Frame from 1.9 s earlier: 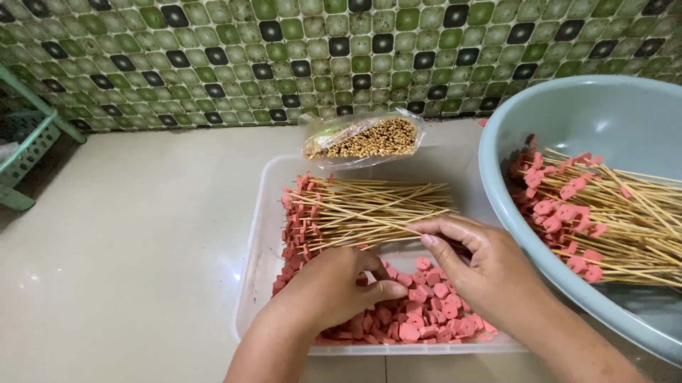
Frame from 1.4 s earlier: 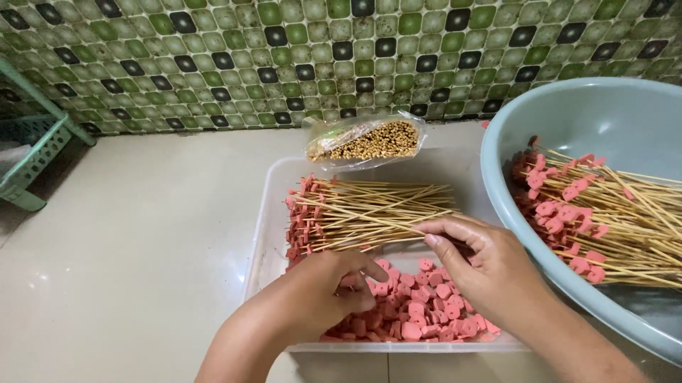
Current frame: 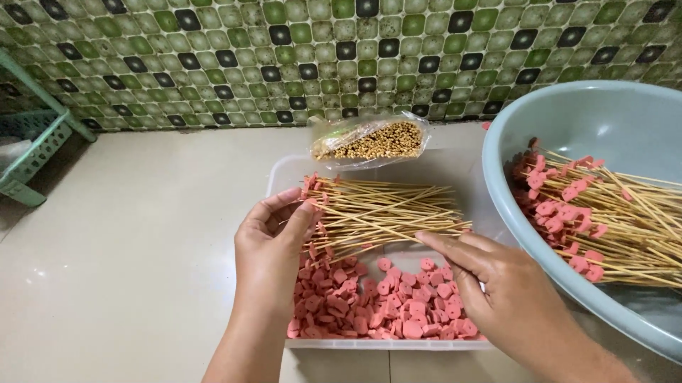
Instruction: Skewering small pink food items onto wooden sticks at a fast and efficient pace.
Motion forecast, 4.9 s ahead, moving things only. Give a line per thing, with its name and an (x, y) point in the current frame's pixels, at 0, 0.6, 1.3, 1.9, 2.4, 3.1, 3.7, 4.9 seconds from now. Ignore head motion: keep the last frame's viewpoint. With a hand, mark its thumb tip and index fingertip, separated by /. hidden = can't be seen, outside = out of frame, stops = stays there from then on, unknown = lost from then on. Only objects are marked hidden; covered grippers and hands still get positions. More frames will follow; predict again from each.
bunch of skewers with pink pieces: hidden hidden hidden hidden hidden (364, 212) (371, 206) (348, 187)
left hand: (306, 208)/(300, 194) (313, 216)/(309, 199) (330, 225)/(320, 199) (328, 212)/(327, 212) (334, 190)/(329, 190) (297, 142)/(315, 153) (268, 133)/(294, 131) (205, 99)/(283, 100)
right hand: (458, 272)/(421, 235) (459, 271)/(424, 239) (456, 263)/(422, 237) (437, 222)/(409, 215) (418, 237)/(401, 200) (378, 235)/(379, 207) (387, 217)/(376, 197) (373, 205)/(353, 217)

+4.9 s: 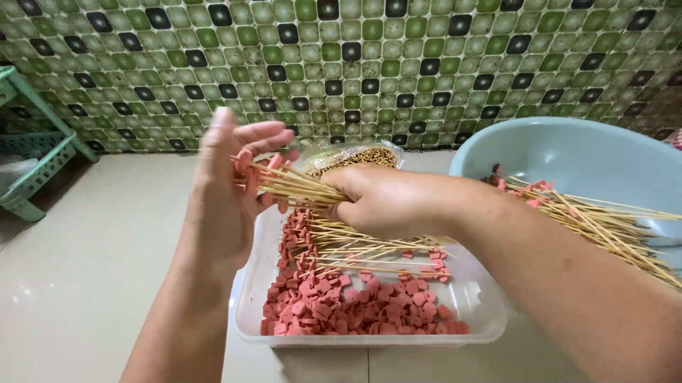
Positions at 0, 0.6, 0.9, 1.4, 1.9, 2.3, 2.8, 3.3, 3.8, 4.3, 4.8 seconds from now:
bunch of skewers with pink pieces: (330, 196) (551, 166) (612, 193) (604, 223) hidden hidden hidden hidden hidden hidden hidden
bunch of skewers with pink pieces: hidden hidden hidden hidden hidden (353, 232) (353, 232) (353, 232) (356, 229) (357, 220) (360, 207)
left hand: (219, 122)/(279, 125) (490, 111)/(510, 128) (579, 174)/(583, 169) (563, 214)/(564, 187) (339, 193)/(350, 185) (287, 194)/(301, 188) (287, 190)/(301, 183) (278, 187)/(294, 180) (283, 187)/(296, 180) (243, 176)/(271, 169) (262, 159)/(276, 174)
right hand: (351, 211)/(334, 222) (538, 187)/(538, 200) (621, 203)/(600, 214) (625, 245)/(590, 228) (394, 258)/(383, 243) (382, 265)/(369, 232) (377, 255)/(366, 233) (361, 274)/(354, 244) (371, 251)/(367, 238) (381, 234)/(374, 229) (380, 222)/(371, 217)

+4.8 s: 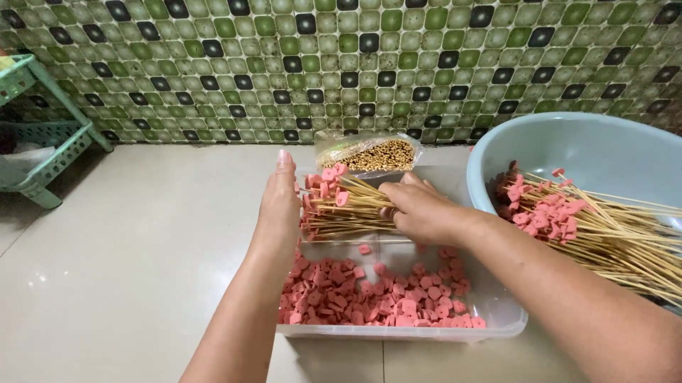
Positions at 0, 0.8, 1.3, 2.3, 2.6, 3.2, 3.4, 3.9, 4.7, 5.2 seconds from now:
bunch of skewers with pink pieces: (375, 200) (371, 201) (375, 211) (382, 191) (375, 194) (373, 201) (373, 201) (371, 208) (362, 221) (369, 217)
left hand: (282, 150)/(292, 165) (262, 154)/(284, 158) (263, 163)/(287, 172) (290, 194)/(319, 209) (326, 191)/(356, 205) (307, 168)/(343, 188) (306, 166)/(360, 169) (389, 173)/(371, 196) (352, 170)/(348, 190) (366, 155)/(357, 175)
right hand: (397, 216)/(387, 210) (382, 220)/(374, 216) (394, 226)/(380, 219) (411, 212)/(374, 208) (400, 214)/(362, 206) (393, 225)/(359, 210) (396, 224)/(358, 209) (375, 229)/(377, 213) (381, 172)/(363, 215) (365, 260)/(387, 253)

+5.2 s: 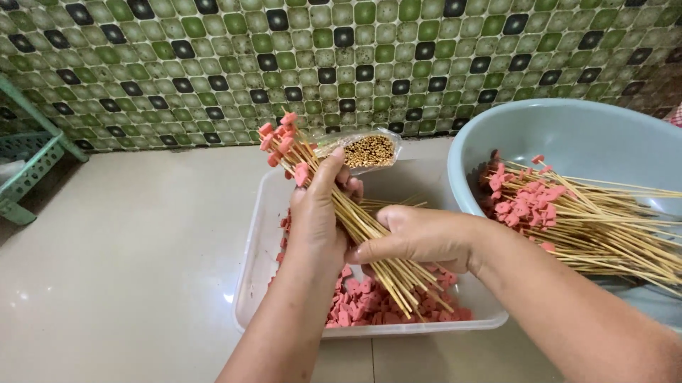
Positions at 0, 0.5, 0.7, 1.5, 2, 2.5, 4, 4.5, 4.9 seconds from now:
bunch of skewers with pink pieces: (347, 213) (363, 190) (393, 199) (520, 189) (610, 202) hidden hidden hidden hidden
bunch of skewers with pink pieces: hidden hidden (354, 220) (354, 220) (354, 220) (354, 220) (347, 197) (341, 194) (320, 182)
left hand: (340, 150)/(332, 170) (195, 168)/(279, 148) (181, 137)/(266, 114) (450, 144)/(467, 145) (557, 202)/(550, 183) (453, 192)/(460, 181) (216, 154)/(252, 146) (248, 145)/(291, 152) (243, 131)/(264, 142)
right hand: (344, 256)/(367, 248) (380, 243)/(398, 242) (420, 250)/(428, 256) (531, 211)/(518, 212) (615, 229)/(595, 187) (491, 184)/(471, 161) (370, 212)/(364, 210) (348, 212)/(339, 209) (309, 208)/(314, 178)

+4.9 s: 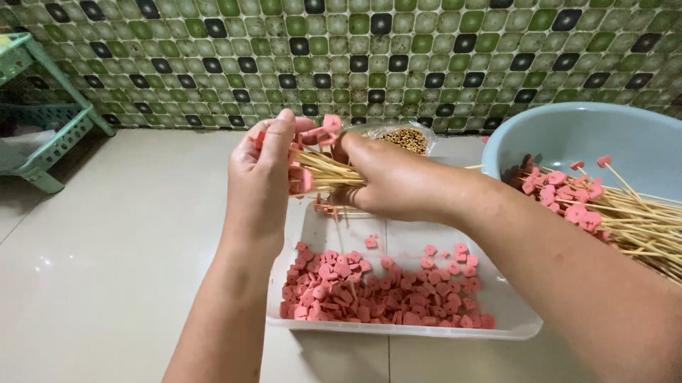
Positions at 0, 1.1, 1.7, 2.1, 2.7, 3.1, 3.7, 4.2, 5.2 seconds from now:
bunch of skewers with pink pieces: (357, 173) (375, 149) (404, 202) (449, 200) (669, 198) (652, 215) hidden hidden hidden
small bunch of skewers with pink pieces: (352, 211) (352, 211) (352, 211) (352, 211) (352, 211) (352, 211) (352, 211) (384, 231) (373, 206)
left hand: (286, 114)/(304, 128) (341, 169)/(416, 171) (214, 136)/(286, 109) (379, 135)/(414, 151) (649, 226)/(635, 173) (611, 229)/(600, 171) (345, 217)/(368, 205) (320, 199)/(334, 183) (259, 140)/(300, 152)
right hand: (344, 199)/(349, 169) (354, 148)/(345, 139) (376, 225)/(386, 233) (428, 224)/(425, 227) (663, 210)/(617, 186) (652, 222)/(618, 173) (415, 262)/(406, 220) (395, 258)/(400, 238) (393, 212)/(406, 226)

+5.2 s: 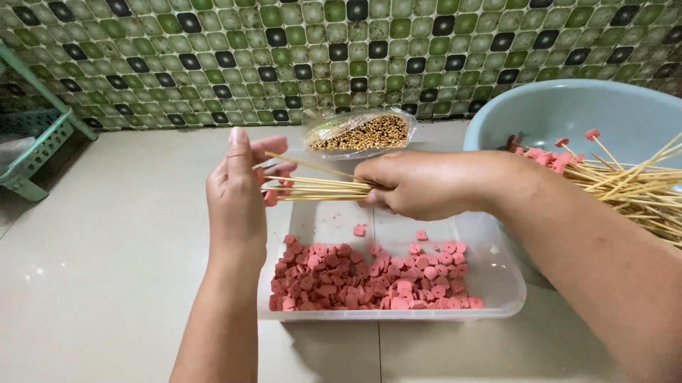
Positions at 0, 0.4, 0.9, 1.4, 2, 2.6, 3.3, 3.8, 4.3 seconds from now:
small bunch of skewers with pink pieces: (350, 189) (439, 165) (633, 149) hidden hidden hidden hidden hidden hidden
single wooden skewer: hidden hidden hidden hidden hidden hidden (370, 211) (402, 211) (406, 224)
left hand: (233, 132)/(278, 142) (386, 124)/(396, 139) (591, 173)/(587, 128) (544, 193)/(542, 157) (364, 267)/(353, 230) (356, 263)/(355, 229) (375, 180)/(388, 197) (402, 206)/(407, 215) (372, 241)/(369, 228)
right hand: (375, 197)/(389, 210) (468, 170)/(453, 187) (655, 154)/(630, 151) (565, 131)/(548, 111) (370, 158)/(362, 150) (366, 147)/(372, 152) (376, 250)/(374, 251) (407, 204)/(398, 198) (405, 223)/(396, 221)

